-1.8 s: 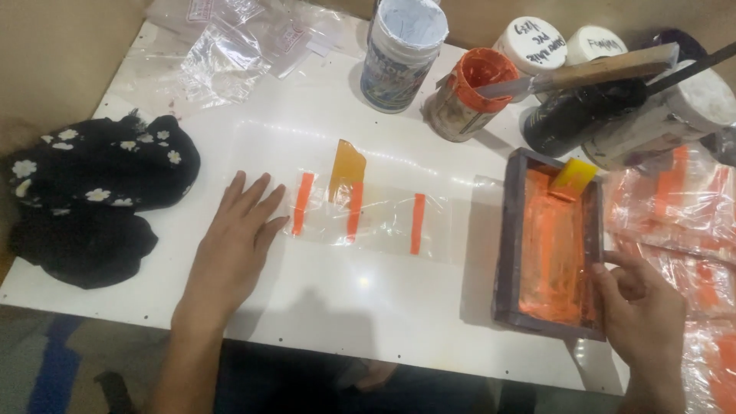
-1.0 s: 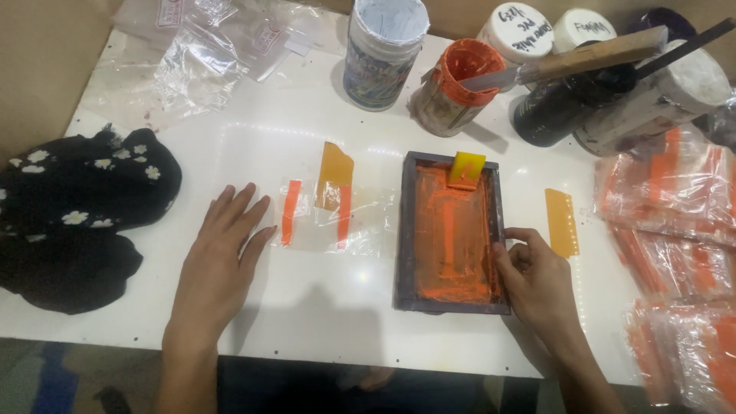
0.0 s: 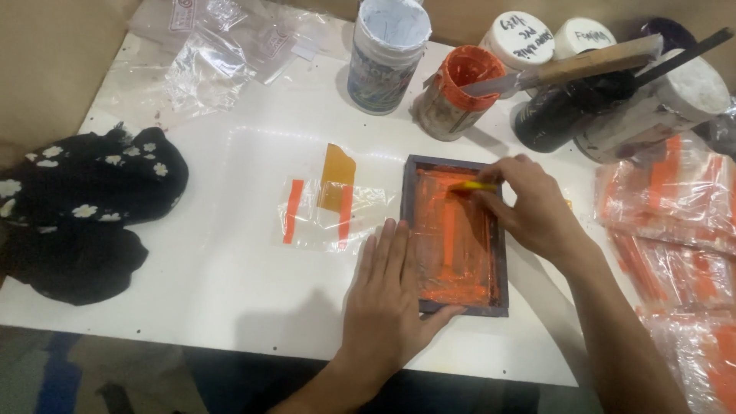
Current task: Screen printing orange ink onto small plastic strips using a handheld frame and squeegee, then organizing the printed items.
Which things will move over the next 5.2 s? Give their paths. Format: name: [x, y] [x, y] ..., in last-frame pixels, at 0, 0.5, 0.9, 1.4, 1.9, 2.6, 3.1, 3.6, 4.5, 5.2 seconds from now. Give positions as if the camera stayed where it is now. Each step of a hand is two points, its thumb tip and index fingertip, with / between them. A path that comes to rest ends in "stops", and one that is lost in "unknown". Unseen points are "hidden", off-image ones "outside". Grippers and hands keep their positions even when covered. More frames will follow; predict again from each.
dark screen printing frame with orange ink: [454, 237] [454, 234] [451, 234] [450, 234] [450, 234] [449, 234] [450, 235] [451, 238] [450, 239] [516, 223]
small yellow squeegee: [471, 186] [444, 193] [453, 261] [446, 269] [457, 251] [447, 273] [445, 244] [466, 175] [257, 145] [257, 145]
left hand: [466, 307]/[412, 231] [474, 314]/[410, 229] [475, 314]/[412, 228] [470, 312]/[416, 227] [473, 317]/[410, 228] [470, 314]/[415, 230] [474, 316]/[414, 230] [472, 316]/[411, 232] [265, 237]/[273, 203] [255, 248]/[275, 210]
right hand: [477, 197]/[479, 184] [467, 203]/[457, 195] [482, 301]/[465, 259] [469, 300]/[457, 270] [476, 282]/[468, 246] [469, 301]/[457, 267] [469, 261]/[453, 241] [479, 180]/[468, 164] [490, 233]/[498, 210] [539, 220]/[535, 203]

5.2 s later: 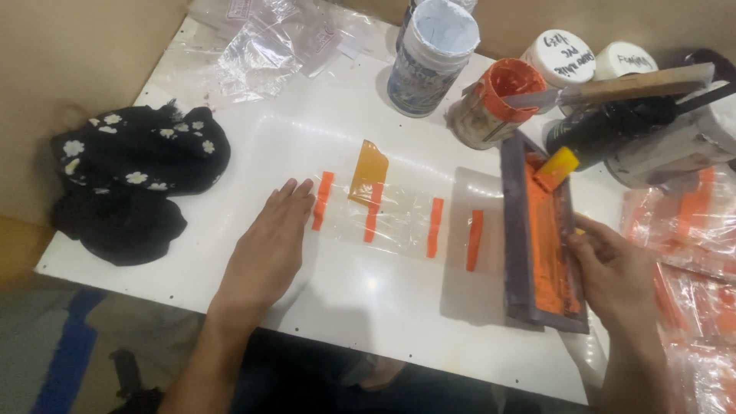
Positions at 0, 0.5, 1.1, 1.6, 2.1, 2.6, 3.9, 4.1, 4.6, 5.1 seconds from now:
dark screen printing frame with orange ink: [545, 233] [565, 233] [315, 192] [262, 198] [269, 201] stops
clear plastic strip with orange stripes: [400, 222] [395, 220] [487, 246] [449, 239] [450, 243] [456, 253] [647, 347] [643, 336] [630, 331] outside
left hand: [289, 227]/[312, 193] [356, 239]/[344, 200] [463, 329]/[452, 265] [454, 324]/[442, 281] [460, 319]/[456, 268] [452, 314]/[453, 268] [677, 319]/[643, 316] [640, 307]/[627, 314] [672, 305]/[656, 315] outside
right hand: [570, 233]/[566, 216] [610, 236]/[616, 218] [366, 180]/[367, 169] [304, 185]/[327, 170] [455, 220]/[452, 207] [467, 243]/[468, 243] [726, 321]/[712, 320] [721, 307]/[709, 306] [693, 357]/[683, 319] outside

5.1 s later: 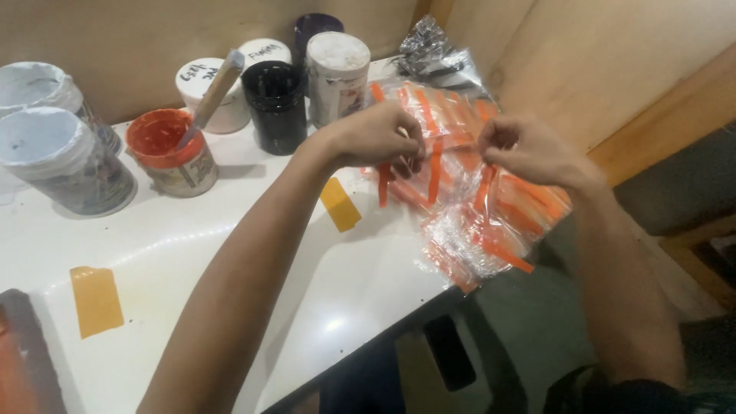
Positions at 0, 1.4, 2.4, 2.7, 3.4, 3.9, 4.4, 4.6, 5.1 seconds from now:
clear plastic strip with orange stripes: [458, 182] [416, 124] hidden hidden hidden hidden hidden hidden hidden
left hand: [427, 153]/[425, 161] [421, 157]/[400, 164] outside outside outside outside outside outside outside
right hand: [483, 162]/[477, 156] [433, 116]/[450, 115] [293, 288]/[283, 273] [305, 283]/[298, 269] stops

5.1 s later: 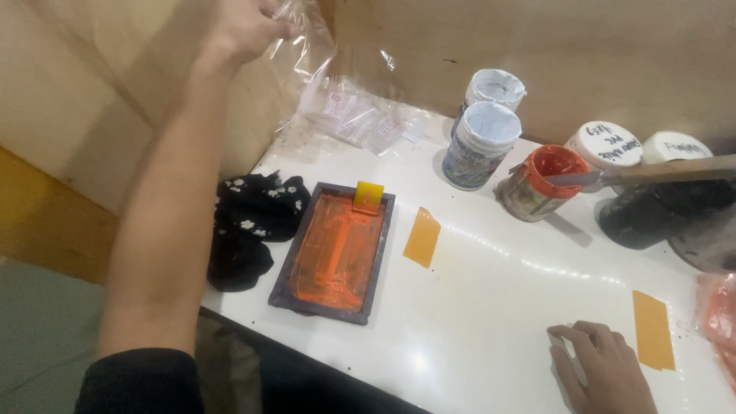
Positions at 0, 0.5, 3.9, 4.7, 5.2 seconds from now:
crumpled clear plastic sheet: [301, 48] [300, 79] [325, 151] stops
left hand: [298, 31]/[277, 35] [285, 57]/[309, 21] [370, 140]/[384, 130] [362, 132]/[367, 126] [396, 86]/[392, 95]

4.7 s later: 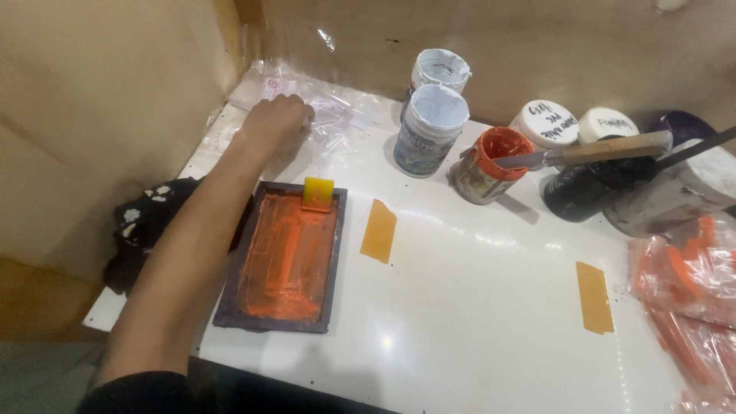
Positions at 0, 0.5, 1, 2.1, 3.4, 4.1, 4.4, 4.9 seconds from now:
blank clear plastic strip: [322, 121] [326, 111] [473, 247] [491, 274] [478, 278] [491, 282] [473, 270] [477, 270]
left hand: [304, 127]/[309, 120] [334, 78]/[331, 89] [485, 219]/[486, 180] [398, 258]/[399, 262] [449, 326]/[425, 263] [441, 327]/[425, 267] [429, 319]/[415, 272] [428, 319]/[416, 268]

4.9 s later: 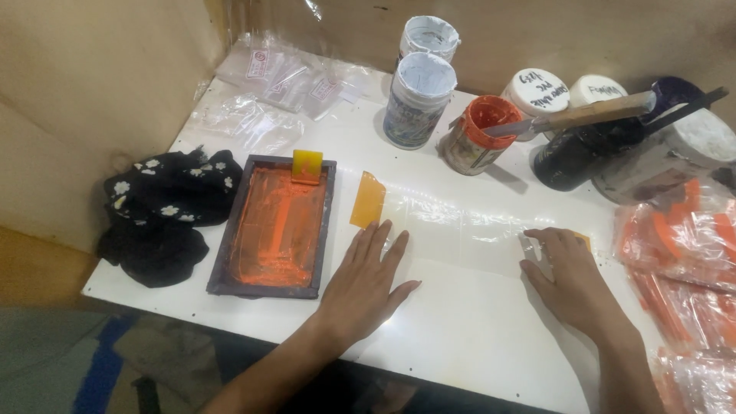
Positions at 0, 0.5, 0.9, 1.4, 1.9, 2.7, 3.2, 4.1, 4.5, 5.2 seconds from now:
dark screen printing frame with orange ink: [276, 227] [276, 227] [276, 227] [276, 227] [279, 228] [340, 225] [366, 214] [394, 221] stops
small yellow squeegee: [306, 167] [306, 167] [306, 167] [306, 167] [306, 167] [306, 167] [306, 167] [306, 167] [414, 169] [398, 181]
left hand: [417, 280]/[406, 233] [417, 283]/[407, 234] [417, 284]/[410, 235] [293, 263]/[273, 228] [229, 253]/[226, 239] [286, 253]/[285, 240] [318, 238]/[315, 244] [349, 242]/[343, 248] [405, 290]/[347, 208] [406, 290]/[351, 215]
right hand: [528, 265]/[527, 236] [576, 249]/[565, 230] [577, 253]/[556, 234] [577, 258]/[565, 234] [527, 263]/[515, 243] [547, 254]/[541, 231] [512, 262]/[504, 241] [515, 262]/[506, 238] [432, 177]/[426, 149] [398, 184]/[401, 183]

